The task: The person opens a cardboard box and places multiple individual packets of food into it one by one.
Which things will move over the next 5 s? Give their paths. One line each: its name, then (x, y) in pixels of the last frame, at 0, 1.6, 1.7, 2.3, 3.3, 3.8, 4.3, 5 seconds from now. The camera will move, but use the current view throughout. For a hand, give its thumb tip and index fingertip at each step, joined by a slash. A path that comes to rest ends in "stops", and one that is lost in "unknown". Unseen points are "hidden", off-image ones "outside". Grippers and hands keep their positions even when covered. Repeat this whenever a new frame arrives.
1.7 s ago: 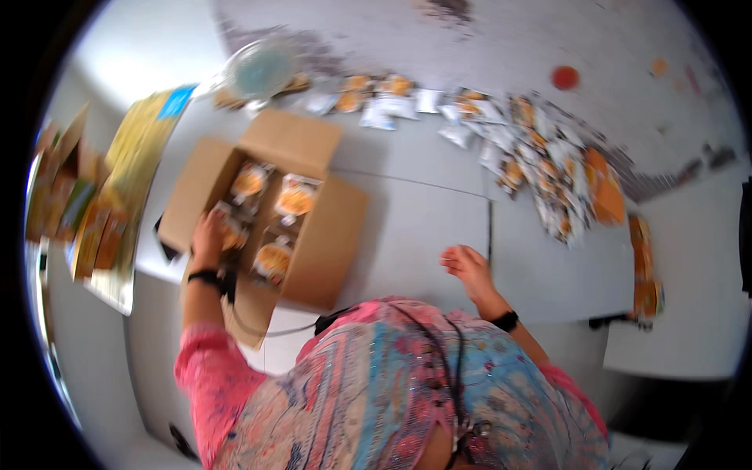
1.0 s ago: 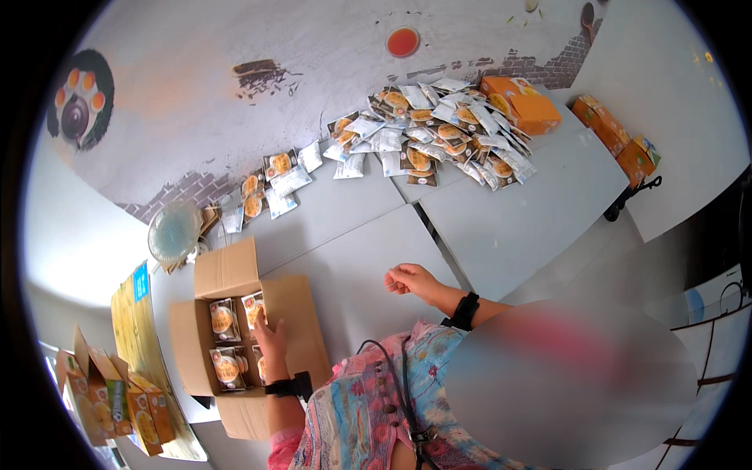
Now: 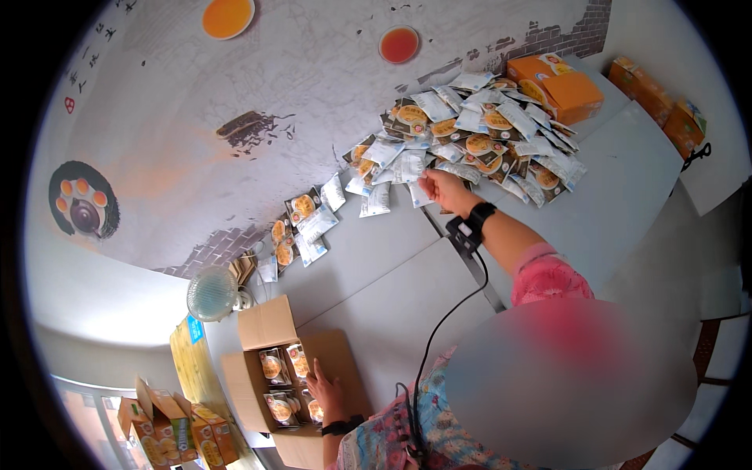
brown walnut milk pouch: (409, 166) (408, 308) (406, 314) (380, 336) (383, 363) (399, 361) (400, 374) (405, 365)
left hand: (338, 381)/(314, 361) (346, 371)/(325, 355) (355, 369)/(338, 354) (392, 337)/(377, 324) (392, 344)/(372, 327) (401, 340)/(384, 324) (368, 345)/(381, 339) (402, 343)/(404, 333)
right hand: (427, 172)/(423, 177) (440, 298)/(442, 302) (433, 307)/(434, 311) (429, 324)/(431, 326) (403, 327)/(406, 327) (405, 307)/(396, 311) (404, 327)/(394, 330) (415, 311)/(406, 316)

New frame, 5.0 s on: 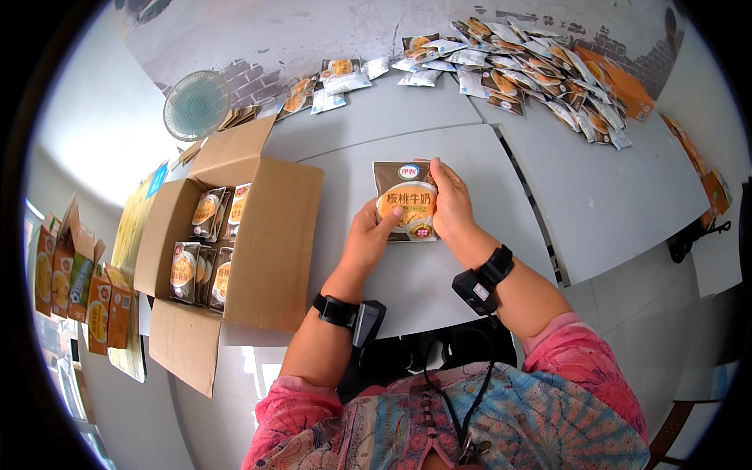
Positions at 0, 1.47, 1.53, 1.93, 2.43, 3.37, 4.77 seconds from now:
brown walnut milk pouch: (405, 202) (379, 165) (368, 163) (200, 155) (206, 203) hidden (199, 215)
left hand: (399, 206)/(405, 202) (387, 188)/(377, 164) (368, 177)/(360, 156) (200, 163)/(205, 163) (202, 199)/(204, 197) (184, 169)/(192, 162) (403, 198)/(409, 193)
right hand: (438, 160)/(421, 167) (425, 158)/(405, 164) (426, 156)/(401, 165) (427, 155)/(400, 167) (430, 156)/(404, 169) (420, 158)/(397, 171) (555, 98)/(548, 103)

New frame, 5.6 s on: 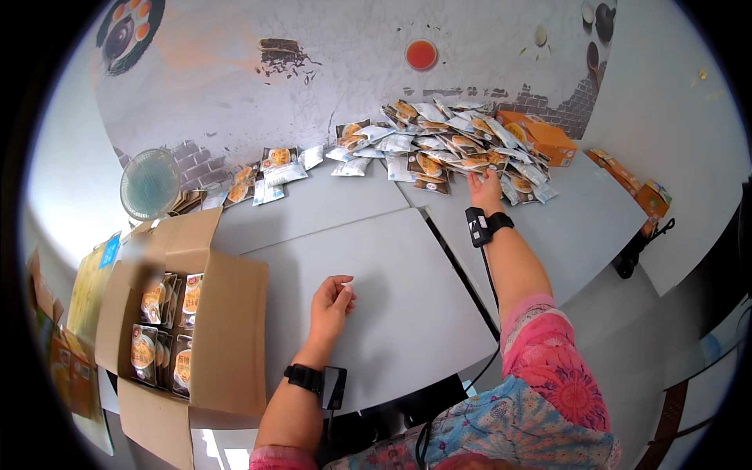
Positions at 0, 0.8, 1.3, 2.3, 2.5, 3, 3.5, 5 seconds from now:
brown walnut milk pouch: (475, 163) (352, 275) (339, 278) (354, 261) (354, 259) (347, 274) (179, 234) (195, 288)
left hand: (349, 288)/(352, 281) (307, 273)/(337, 282) (339, 285)/(340, 273) (325, 272)/(341, 269) (325, 272)/(341, 267) (342, 281)/(342, 269) (176, 243)/(175, 230) (191, 295)/(189, 299)
right hand: (489, 168)/(486, 174) (384, 243)/(379, 246) (358, 266)/(351, 272) (377, 251)/(370, 251) (377, 250)/(370, 247) (373, 247)/(354, 255) (386, 236)/(363, 252) (395, 233)/(369, 248)

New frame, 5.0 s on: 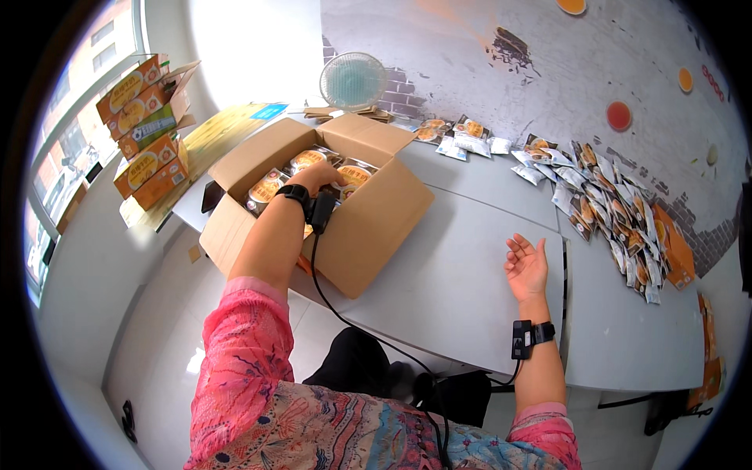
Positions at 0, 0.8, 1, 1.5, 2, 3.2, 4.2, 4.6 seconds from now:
brown walnut milk pouch: hidden hidden hidden hidden hidden (618, 221) (506, 219) (485, 221)
left hand: (345, 180)/(338, 183) (346, 145)/(340, 138) (406, 142)/(406, 134) (478, 233)/(481, 233) (479, 245)/(473, 257) (483, 257)/(462, 266) (477, 227)/(482, 243) (482, 230)/(478, 227)
right hand: (544, 238)/(518, 237) (531, 235)/(506, 235) (535, 235)/(509, 236) (536, 237)/(509, 236) (530, 237)/(516, 239) (604, 225)/(604, 227) (540, 231)/(540, 241) (506, 246)/(510, 262)

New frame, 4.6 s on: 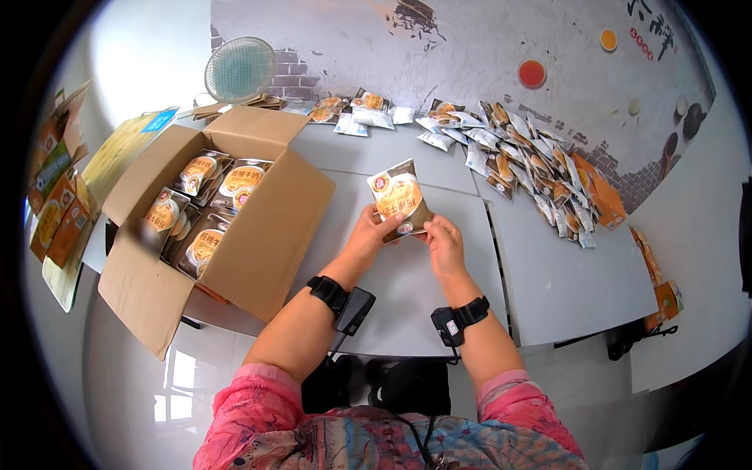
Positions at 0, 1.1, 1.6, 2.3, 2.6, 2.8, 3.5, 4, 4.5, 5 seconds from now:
brown walnut milk pouch: (399, 200) (418, 225) (417, 229) (416, 219) (422, 219) (420, 222) (392, 221) (203, 182) (204, 230) (206, 232)
left hand: (397, 211)/(392, 207) (412, 243)/(401, 211) (413, 243)/(401, 211) (400, 223)/(393, 205) (407, 228)/(401, 209) (411, 227)/(402, 210) (387, 210)/(377, 190) (200, 178)/(196, 159) (203, 234)/(199, 208) (203, 241)/(202, 229)
right hand: (427, 223)/(434, 239) (446, 208)/(438, 219) (449, 208)/(439, 210) (420, 224)/(422, 209) (429, 224)/(429, 205) (426, 225)/(426, 205) (456, 204)/(427, 202) (451, 204)/(426, 204) (447, 204)/(425, 206) (444, 205)/(423, 207)

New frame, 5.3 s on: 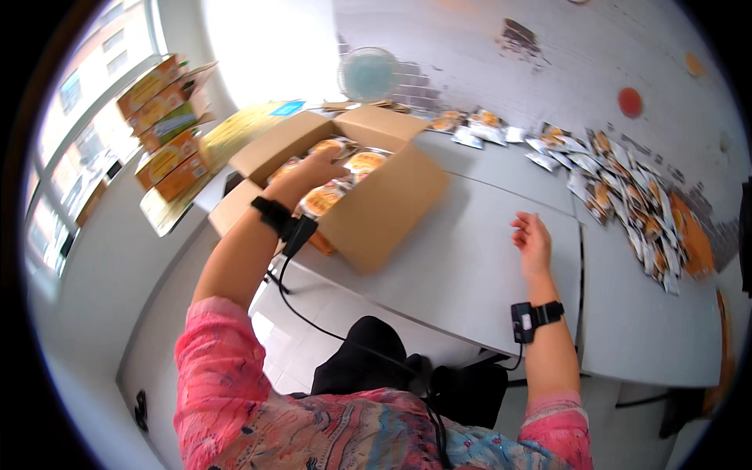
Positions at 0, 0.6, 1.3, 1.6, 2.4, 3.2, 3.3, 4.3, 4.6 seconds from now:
brown walnut milk pouch: (599, 196) (599, 196) (599, 196) (599, 196) (599, 196) (599, 189) (590, 186) (515, 221) (512, 208)
left hand: (350, 174)/(342, 154) (500, 219)/(505, 222) (499, 232)/(490, 246) (502, 232)/(490, 247) (503, 240)/(491, 253) (510, 238)/(495, 252) (508, 236)/(493, 251) (492, 206)/(501, 226) (490, 205)/(503, 220)
right hand: (537, 215)/(520, 216) (546, 215)/(529, 215) (554, 211)/(545, 210) (587, 210)/(582, 211) (609, 217)/(606, 218) (610, 195)/(606, 195) (607, 193)/(602, 192) (554, 218)/(543, 218) (544, 212)/(529, 213)

